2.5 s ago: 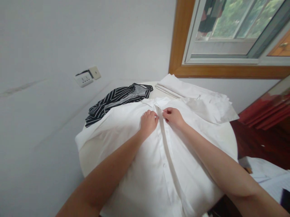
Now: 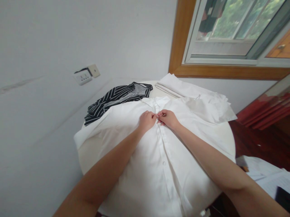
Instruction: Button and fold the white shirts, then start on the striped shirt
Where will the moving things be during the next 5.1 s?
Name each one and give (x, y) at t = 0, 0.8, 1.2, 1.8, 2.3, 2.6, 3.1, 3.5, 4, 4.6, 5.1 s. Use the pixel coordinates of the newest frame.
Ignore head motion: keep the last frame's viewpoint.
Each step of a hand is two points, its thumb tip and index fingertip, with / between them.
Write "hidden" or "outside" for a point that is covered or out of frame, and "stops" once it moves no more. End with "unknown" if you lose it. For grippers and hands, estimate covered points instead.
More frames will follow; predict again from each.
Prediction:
left hand: (155, 115)/(155, 118) (154, 116)/(154, 117) (154, 116)/(154, 117) (153, 115)/(154, 118) (154, 116)/(154, 119) (154, 116)/(154, 118) (154, 116)/(154, 118) (154, 116)/(155, 118) (155, 116)/(155, 117) (153, 115)/(154, 112) (159, 119)/(158, 111)
right hand: (157, 117)/(158, 117) (158, 118)/(158, 117) (160, 116)/(158, 117) (159, 116)/(157, 116) (159, 116)/(157, 116) (159, 116)/(156, 116) (160, 117)/(156, 117) (158, 114)/(158, 117) (158, 115)/(158, 118) (159, 113)/(160, 116) (162, 115)/(162, 109)

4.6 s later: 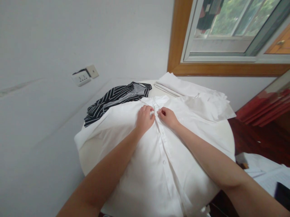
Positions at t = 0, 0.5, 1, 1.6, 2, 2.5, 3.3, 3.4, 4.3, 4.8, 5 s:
white button-up shirt: (161, 150) (161, 150) (161, 150) (162, 150) (160, 150) (161, 150) (162, 147) (161, 144) stops
left hand: (153, 115)/(153, 111) (158, 119)/(158, 110) (144, 108)/(144, 105) (130, 104)/(129, 103) (130, 101)/(129, 101) (128, 105)/(127, 105) (122, 84)/(123, 83) (127, 88)/(128, 86) (153, 119)/(155, 118) stops
right hand: (159, 113)/(159, 116) (161, 115)/(161, 108) (167, 107)/(168, 104) (174, 101)/(175, 100) (176, 97)/(176, 95) (180, 93)/(177, 87) (175, 83)/(172, 82) (172, 88)/(169, 87) (162, 119)/(158, 118) (157, 120)/(158, 119) (157, 122)/(158, 119)

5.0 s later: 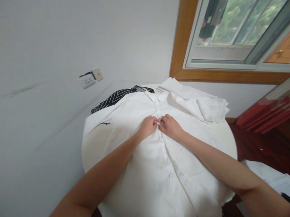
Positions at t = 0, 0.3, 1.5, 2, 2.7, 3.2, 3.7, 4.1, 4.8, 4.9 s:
right hand: (160, 126)/(161, 123) (163, 123)/(163, 125) (162, 121)/(162, 123) (162, 123)/(160, 124) (161, 122)/(160, 122) (162, 122)/(159, 122) (161, 122)/(161, 123) (161, 118)/(163, 124) stops

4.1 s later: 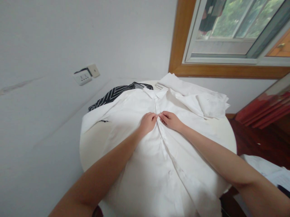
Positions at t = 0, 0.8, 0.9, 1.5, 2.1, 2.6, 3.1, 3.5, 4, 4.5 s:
left hand: (156, 116)/(156, 121) (156, 117)/(156, 121) (156, 117)/(156, 121) (157, 118)/(156, 121) (153, 116)/(154, 113) (156, 118)/(156, 112) (156, 115)/(157, 109) stops
right hand: (160, 115)/(162, 121) (159, 117)/(159, 119) (160, 116)/(160, 119) (160, 115)/(160, 120) (162, 115)/(162, 118) (163, 116)/(165, 109) (164, 113)/(166, 106) (169, 111)/(166, 106) (169, 110)/(167, 106) (164, 115)/(163, 108)

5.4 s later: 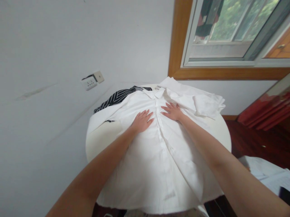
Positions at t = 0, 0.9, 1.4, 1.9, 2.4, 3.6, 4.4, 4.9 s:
left hand: (152, 120)/(152, 113) (154, 122)/(155, 116) (155, 122)/(156, 116) (157, 126)/(157, 127) (157, 126)/(157, 127) (158, 125)/(156, 128) (156, 126)/(157, 129) (155, 126)/(157, 129)

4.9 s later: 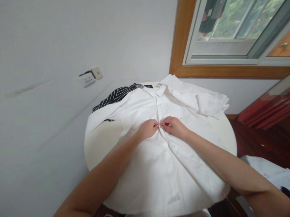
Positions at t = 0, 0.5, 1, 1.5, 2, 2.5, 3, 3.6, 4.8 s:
white button-up shirt: (163, 140) (163, 139) (162, 139) (162, 139) (163, 139) (162, 139) (162, 138) (162, 128) (161, 127)
left hand: (157, 126)/(159, 129) (158, 126)/(159, 129) (158, 124)/(159, 129) (158, 124)/(158, 127) (158, 125)/(159, 127) (156, 121)/(157, 122) (156, 120)/(155, 113) (153, 116)/(155, 113) (160, 121)/(160, 122)
right hand: (162, 127)/(160, 127) (162, 127)/(162, 125) (162, 124)/(163, 128) (161, 123)/(163, 128) (161, 123)/(163, 129) (164, 120)/(165, 124) (164, 118)/(166, 111) (163, 111)/(165, 106) (170, 132)/(174, 133)

